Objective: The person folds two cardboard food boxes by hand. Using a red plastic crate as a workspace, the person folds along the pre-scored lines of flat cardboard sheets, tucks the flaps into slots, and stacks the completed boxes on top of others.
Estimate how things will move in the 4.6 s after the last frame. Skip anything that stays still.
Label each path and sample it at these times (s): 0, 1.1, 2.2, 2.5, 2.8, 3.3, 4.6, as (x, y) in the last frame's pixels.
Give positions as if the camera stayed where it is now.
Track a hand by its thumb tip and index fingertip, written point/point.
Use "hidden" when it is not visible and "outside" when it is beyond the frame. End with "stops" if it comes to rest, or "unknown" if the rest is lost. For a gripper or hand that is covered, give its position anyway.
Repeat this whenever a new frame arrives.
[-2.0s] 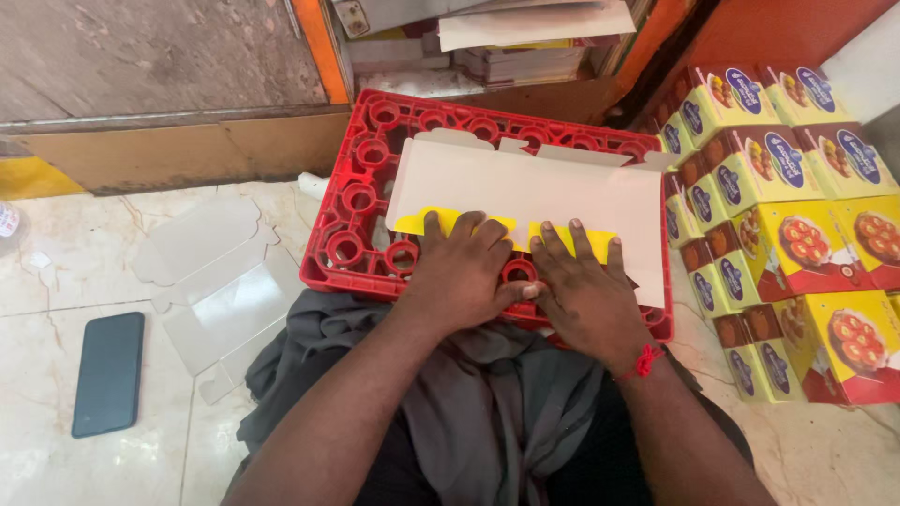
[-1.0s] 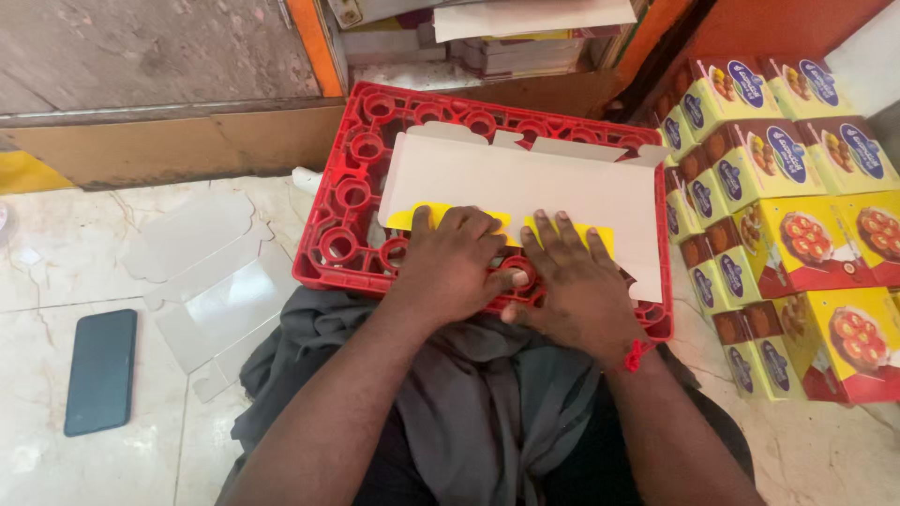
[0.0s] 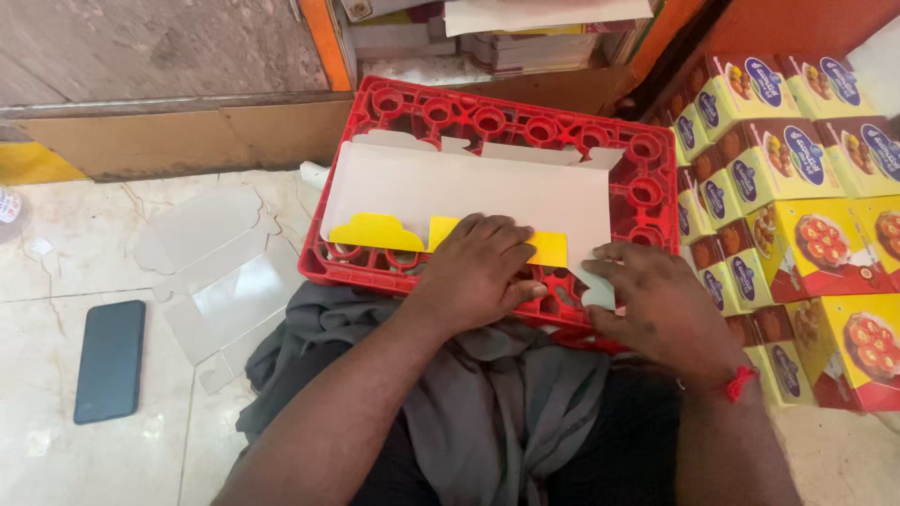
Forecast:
yellow and red cardboard food box: (471, 201) (470, 199) (481, 194) (474, 198) (479, 223) (518, 220) (649, 273)
left hand: (541, 293)/(528, 250) (548, 299)/(526, 257) (474, 219)/(461, 195) (412, 176)/(368, 159) (453, 200)/(380, 147) (509, 245)/(477, 179) (594, 348)/(576, 309)
right hand: (593, 313)/(590, 266) (584, 274)/(592, 256) (544, 291)/(558, 287) (509, 311)/(527, 311) (435, 412)/(445, 390) (489, 337)/(486, 297) (709, 243)/(728, 236)

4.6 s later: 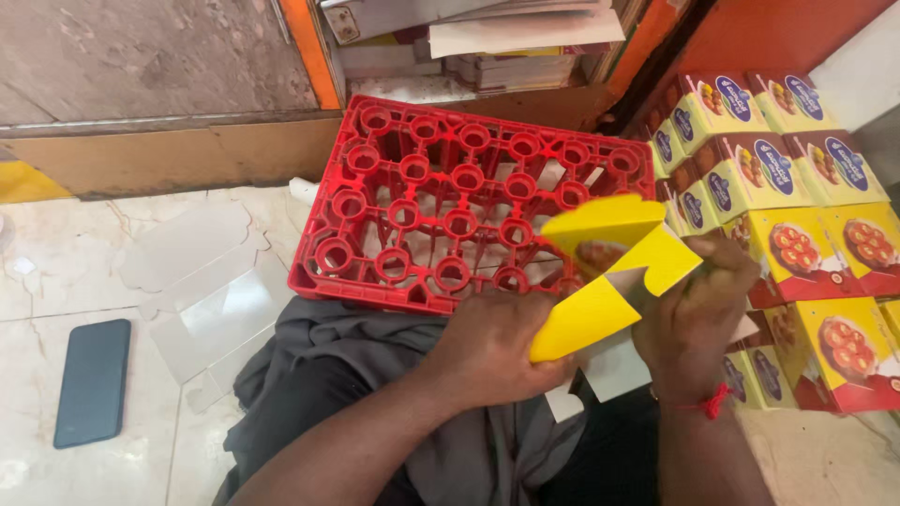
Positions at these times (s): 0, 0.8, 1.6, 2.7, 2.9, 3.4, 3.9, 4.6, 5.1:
yellow and red cardboard food box: (619, 281) (703, 208) (537, 169) (504, 167) (559, 165) (572, 172) (582, 181) (576, 229) (540, 261)
left hand: (570, 356)/(552, 318) (550, 240)/(548, 220) (578, 239)/(558, 214) (531, 202)/(516, 157) (557, 222)/(566, 178) (570, 248)/(584, 214) (579, 263)/(595, 227) (570, 322)/(557, 298) (531, 231)/(524, 199)
right hand: (672, 251)/(692, 244) (799, 162)/(781, 138) (608, 267)/(594, 232) (635, 222)/(619, 206) (653, 225)/(659, 217) (656, 226)/(659, 230) (643, 237)/(639, 241) (637, 222)/(672, 184) (638, 230)/(634, 221)

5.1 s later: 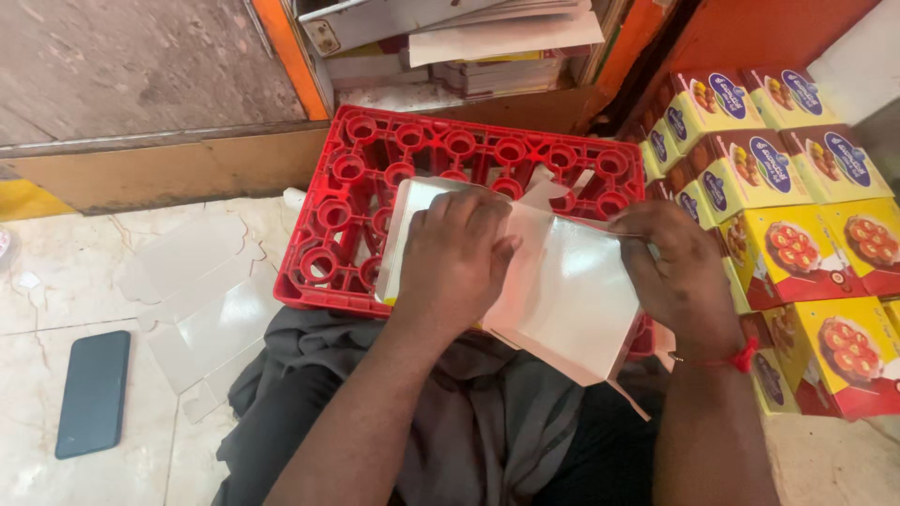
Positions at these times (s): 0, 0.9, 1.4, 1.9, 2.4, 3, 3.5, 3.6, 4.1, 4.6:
yellow and red cardboard food box: (527, 274) (513, 304) (514, 315) (520, 333) (514, 120) (607, 120) (642, 144) (636, 140) (614, 134) (610, 131)
left hand: (517, 244)/(508, 212) (530, 257)/(532, 245) (527, 258)/(537, 251) (562, 271)/(569, 262) (595, 278)/(555, 226) (534, 263)/(552, 234) (553, 280)/(559, 229) (546, 257)/(546, 227) (525, 252)/(537, 208) (529, 260)/(543, 214)
right hand: (628, 241)/(623, 232) (602, 263)/(595, 251) (596, 265)/(592, 251) (590, 280)/(592, 265) (615, 258)/(628, 201) (590, 222)/(617, 169) (673, 192)/(665, 192) (657, 199)/(648, 189) (578, 222)/(641, 181) (573, 228)/(626, 194)

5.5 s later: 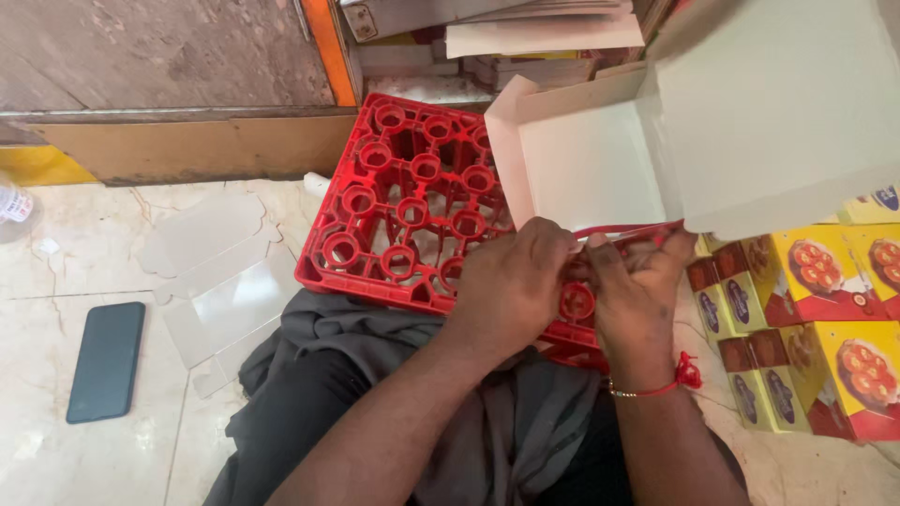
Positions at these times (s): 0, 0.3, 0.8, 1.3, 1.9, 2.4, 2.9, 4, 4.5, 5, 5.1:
yellow and red cardboard food box: (650, 143) (641, 142) (685, 130) (622, 197) (550, 163) (571, 169) (578, 177) (572, 170) (577, 174) (578, 168) (601, 158)
left hand: (558, 262)/(567, 241) (561, 265)/(566, 238) (575, 257)/(540, 199) (543, 241)/(539, 178) (533, 222)/(498, 174) (540, 235)/(502, 163) (549, 243)/(519, 169) (565, 245)/(535, 207) (576, 244)/(514, 171) (569, 253)/(512, 176) (587, 267)/(545, 182)
right hand: (596, 242)/(645, 210) (587, 245)/(604, 235) (670, 245)/(728, 189) (688, 236)/(681, 190) (571, 264)/(590, 256) (567, 255)/(579, 253) (567, 253)/(578, 247) (594, 227)/(644, 205) (585, 232)/(647, 199) (592, 233)/(666, 195) (604, 232)/(678, 195)

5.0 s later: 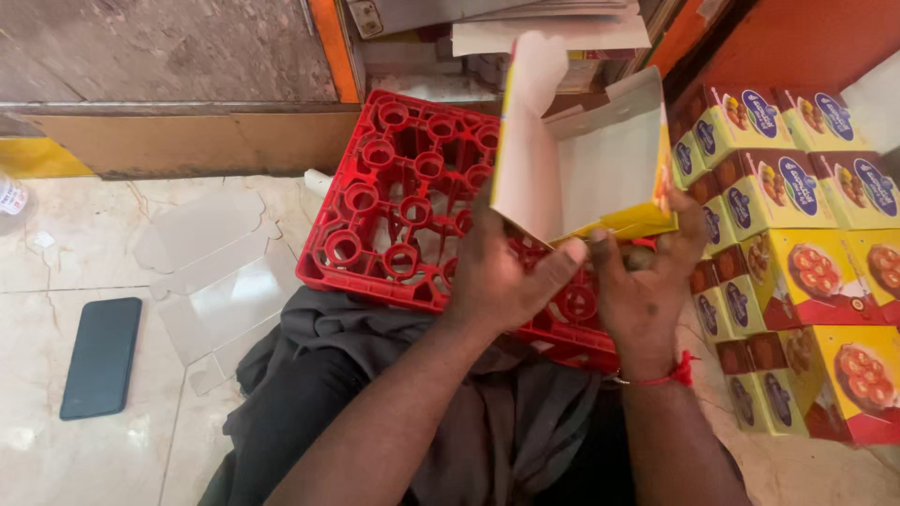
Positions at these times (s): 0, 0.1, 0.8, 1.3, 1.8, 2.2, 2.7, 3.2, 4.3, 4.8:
yellow and red cardboard food box: (584, 166) (607, 155) (597, 156) (562, 183) (615, 228) (634, 231) (627, 233) (608, 238) (564, 266) (560, 269)
left hand: (575, 251)/(517, 174) (593, 265)/(551, 179) (575, 259)/(563, 195) (520, 213)/(508, 158) (563, 235)/(570, 191) (591, 248)/(585, 230) (587, 246)/(562, 246) (570, 224)/(552, 218) (564, 243)/(560, 188) (564, 242)/(566, 178)
right hand: (596, 231)/(671, 193) (608, 230)/(683, 193) (584, 247)/(651, 205) (555, 286)/(614, 217) (616, 268)/(658, 181) (642, 267)/(677, 190) (633, 272)/(669, 197) (604, 294)/(641, 189) (520, 329)/(590, 263) (507, 333)/(583, 266)

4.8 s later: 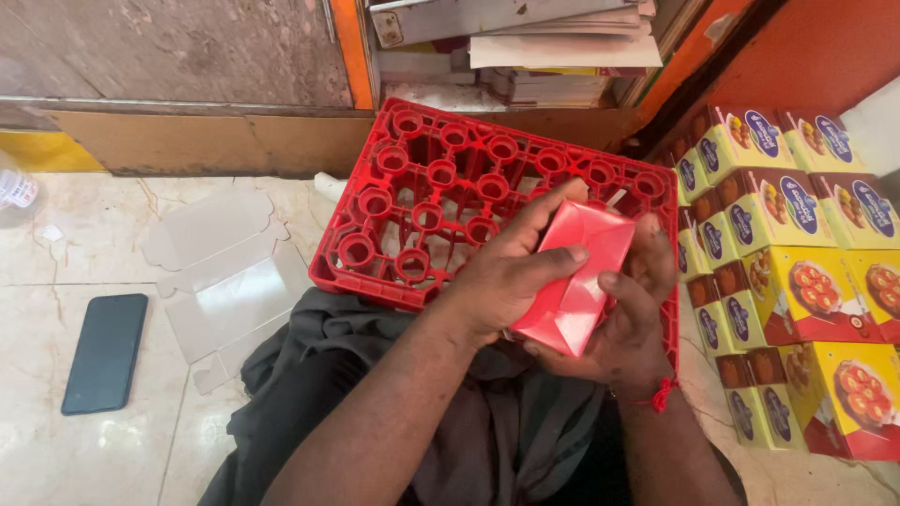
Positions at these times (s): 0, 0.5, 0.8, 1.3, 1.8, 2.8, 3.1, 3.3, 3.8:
yellow and red cardboard food box: (577, 277) (615, 256) (595, 251) (570, 232) (558, 228) (575, 218) (605, 213) (621, 210) (636, 212)
left hand: (582, 250)/(582, 188) (593, 306)/(604, 226) (586, 282)/(596, 234) (562, 255)/(568, 233) (542, 274)/(535, 204) (531, 237)/(537, 206) (557, 260)/(549, 204) (562, 271)/(552, 211) (566, 278)/(564, 215)
right hand: (520, 339)/(602, 275) (630, 290)/(671, 232) (681, 268)/(662, 216) (624, 248)/(615, 234) (583, 272)/(586, 232) (595, 273)/(619, 236) (623, 265)/(646, 232) (633, 263)/(659, 235) (654, 260)/(684, 237)

